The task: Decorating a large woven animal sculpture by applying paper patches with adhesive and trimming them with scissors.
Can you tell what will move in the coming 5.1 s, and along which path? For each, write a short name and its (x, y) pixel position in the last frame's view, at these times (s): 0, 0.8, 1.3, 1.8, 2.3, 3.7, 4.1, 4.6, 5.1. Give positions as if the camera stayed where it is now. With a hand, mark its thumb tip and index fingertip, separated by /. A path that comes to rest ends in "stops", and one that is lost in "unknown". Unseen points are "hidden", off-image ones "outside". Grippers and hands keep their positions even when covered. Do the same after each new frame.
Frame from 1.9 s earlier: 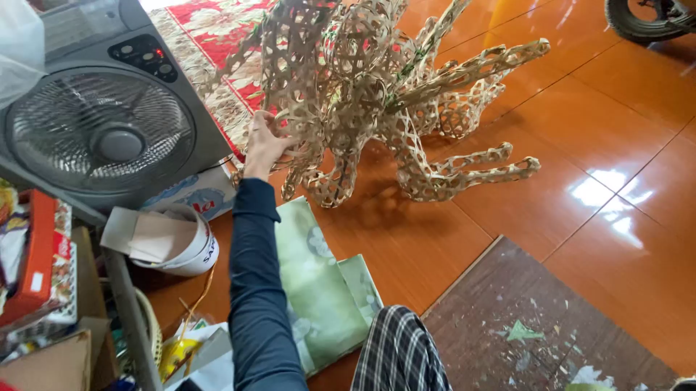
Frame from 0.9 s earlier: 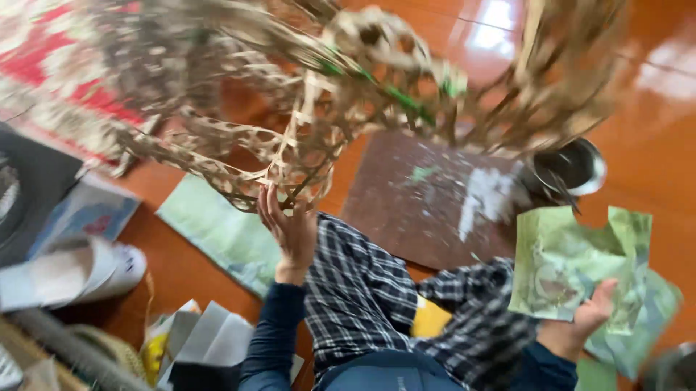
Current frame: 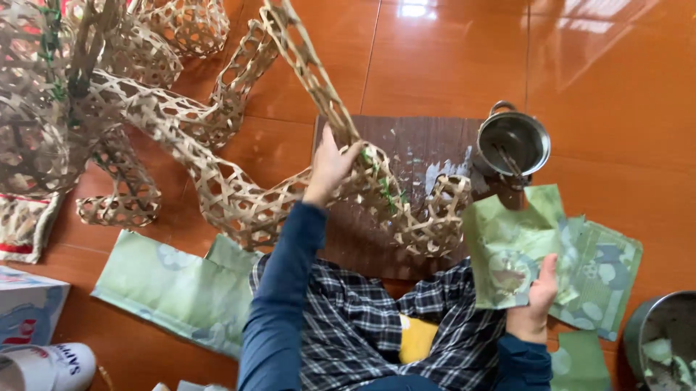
woven bamboo animal frame: (310, 187) (351, 221) (337, 223) (334, 223) (334, 223) (338, 214) (333, 223) (334, 219) (329, 216)
notched green paper patch: (517, 248) (487, 214) (407, 228) (383, 225) (392, 227) (396, 223) (392, 222) (392, 213) (393, 203)
left hand: (366, 148)/(340, 129) (389, 273)/(381, 258) (370, 261)/(372, 243) (339, 207)/(338, 203) (343, 198)/(335, 185) (357, 178)/(349, 154) (361, 175)/(353, 161) (354, 254)/(347, 259) (382, 217)/(382, 195)
right hand: (564, 253)/(535, 237) (472, 227)/(466, 222) (382, 255)/(377, 230) (377, 265)/(369, 225) (447, 198)/(451, 188) (389, 248)/(389, 207) (390, 248)/(395, 200) (380, 242)/(391, 194) (384, 240)/(386, 195)

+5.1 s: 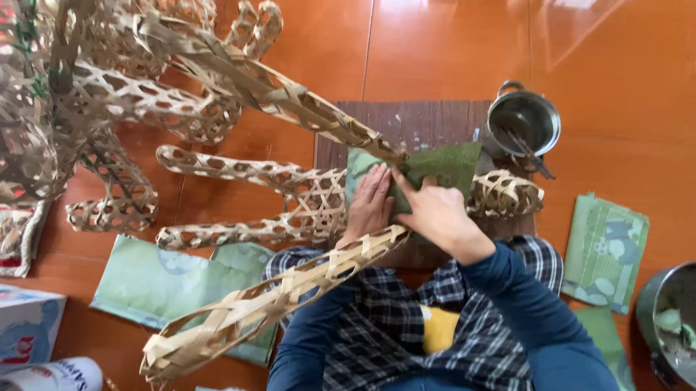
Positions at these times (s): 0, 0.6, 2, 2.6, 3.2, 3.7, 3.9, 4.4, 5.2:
woven bamboo animal frame: (335, 198) (332, 189) (335, 208) (353, 210) (337, 216) (361, 186) (353, 178) (331, 181) (349, 98)
notched green paper patch: (405, 179) (398, 182) (410, 209) (406, 230) (395, 230) (393, 187) (386, 177) (370, 179) (285, 70)
left hand: (392, 195)/(392, 171) (377, 157)/(375, 167) (395, 186)/(405, 180) (408, 197)/(409, 158) (394, 196)/(392, 190) (380, 143)/(393, 134) (354, 125)/(375, 110) (322, 130)/(347, 106) (261, 134)/(279, 122)
right hand: (398, 220)/(397, 172) (400, 206)/(408, 164) (426, 211)/(419, 194) (412, 199)/(403, 183) (390, 213)/(399, 179) (396, 237)/(419, 200) (393, 239)/(417, 195) (407, 215)/(436, 172) (441, 272)/(419, 234)

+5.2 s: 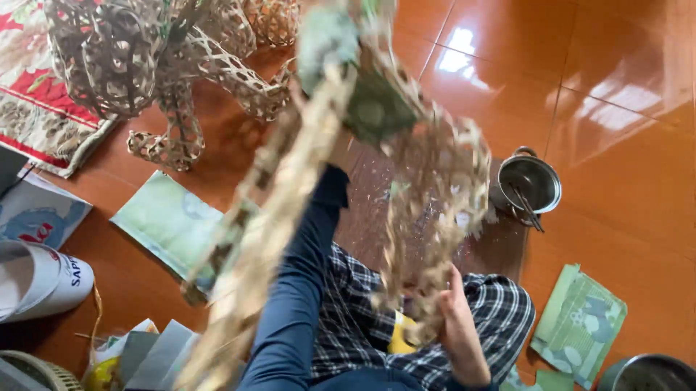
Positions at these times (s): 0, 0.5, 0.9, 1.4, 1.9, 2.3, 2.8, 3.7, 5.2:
woven bamboo animal frame: (408, 130) (401, 183) (386, 128) (385, 138) (399, 129) (418, 156) (405, 126) (411, 147) (394, 139)
notched green paper patch: (364, 92) (374, 155) (354, 111) (351, 123) (350, 125) (359, 118) (372, 108) (377, 136) (362, 127)
red-handled scissors: hidden hidden hidden outside outside outside outside (426, 280) (474, 255)
left hand: (327, 134)/(342, 131) (347, 173)/(352, 179) (351, 213)/(363, 215) (353, 218)/(367, 221) (334, 205)/(337, 209) (347, 211)/(349, 212) (372, 202)/(383, 208) (397, 245)/(399, 243) (368, 226)/(376, 221)
right hand: (445, 296)/(433, 261) (413, 266)/(419, 256) (400, 204)/(409, 199) (555, 350)/(557, 345) outside outside outside (404, 282)/(406, 279) (448, 264)/(462, 261)

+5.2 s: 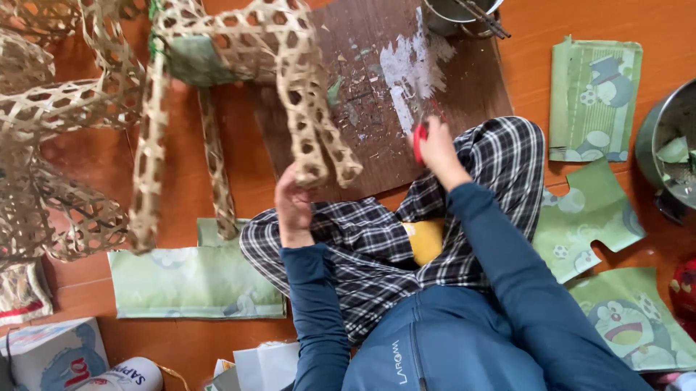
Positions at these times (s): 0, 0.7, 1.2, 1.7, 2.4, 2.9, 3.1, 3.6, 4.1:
woven bamboo animal frame: (245, 46) (255, 78) (241, 73) (237, 67) (229, 62) (217, 57) (222, 60) (213, 61) (213, 61)
notched green paper patch: (199, 60) (197, 84) (179, 84) (182, 77) (182, 74) (170, 71) stops
red-handled scissors: (421, 133) (430, 104) stops
left hand: (298, 173)/(304, 157) (294, 172)/(302, 168) (344, 173)/(325, 163) (336, 166)/(314, 152) (341, 174)/(308, 164) (328, 170)/(303, 155) (326, 168)/(301, 153) (350, 173)/(347, 161) (400, 207)/(385, 165)
right hand: (409, 139)/(422, 124) (402, 131)/(400, 128) (363, 104)/(362, 99) (352, 94)/(351, 88) (350, 98)/(353, 94) (362, 54)/(365, 55) (368, 58)/(368, 60) (392, 82)/(390, 80) (363, 60)/(367, 57)

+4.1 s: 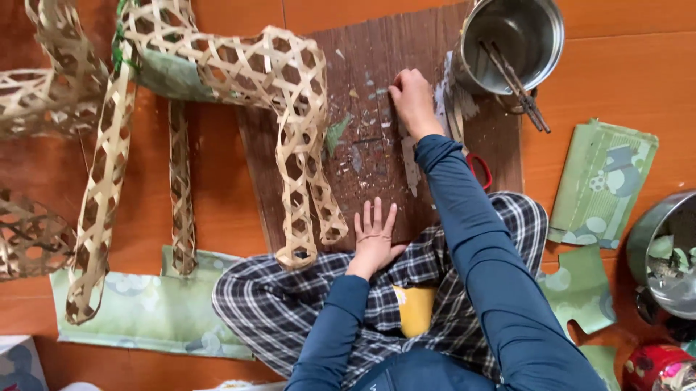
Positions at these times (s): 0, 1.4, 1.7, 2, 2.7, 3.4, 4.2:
green cartoon-print paper sheet: (604, 185) (604, 185) (607, 174) (600, 180) (685, 188) (399, 182) (387, 157)
dark glue-spreading sticks: (515, 87) (515, 87) (515, 87) (515, 87) (515, 87) (515, 87) (494, 70)
left hand: (404, 249)/(395, 204) (382, 228)/(382, 204) (374, 232)/(374, 218) (371, 232)/(370, 228) (363, 233)/(373, 208) (362, 196)/(351, 186) (365, 202)/(353, 186)
right hand: (391, 88)/(397, 85) (590, 209)/(604, 199) (562, 183)/(581, 175) (536, 191)/(537, 180) (593, 204)/(607, 197) (360, 218)/(365, 216) (495, 104)/(493, 109)

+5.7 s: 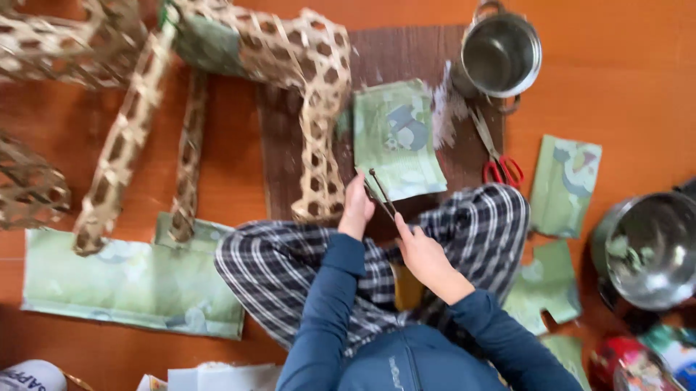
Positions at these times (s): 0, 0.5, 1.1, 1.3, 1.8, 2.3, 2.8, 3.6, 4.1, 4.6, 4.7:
green cartoon-print paper sheet: (398, 139) (391, 137) (386, 145) (387, 141) (391, 129) (392, 130) (388, 125) (388, 129) (392, 131) (398, 126) (405, 130)
dark glue-spreading sticks: (383, 195) (410, 204) (479, 115) (508, 72) (487, 113) (461, 181) (412, 123) (429, 188) (457, 194) (516, 78) (516, 78)
left hand: (360, 171)/(364, 168) (358, 170)/(358, 167) (351, 169)/(355, 165) (360, 167)/(348, 161) (366, 169)/(360, 169) (362, 175)/(358, 172) (362, 176)/(361, 172) (362, 174)/(365, 171) (360, 169)/(361, 164) (383, 169)/(383, 164) (387, 170)/(388, 164)
right hand: (401, 241)/(398, 214) (438, 239)/(434, 218) (482, 143)/(484, 132) (510, 103)/(514, 102) (499, 146)/(489, 141) (504, 180)/(492, 174) (443, 159)/(429, 135) (456, 249)/(444, 216) (484, 232)/(473, 204) (414, 194)/(427, 164) (414, 192)/(415, 179)

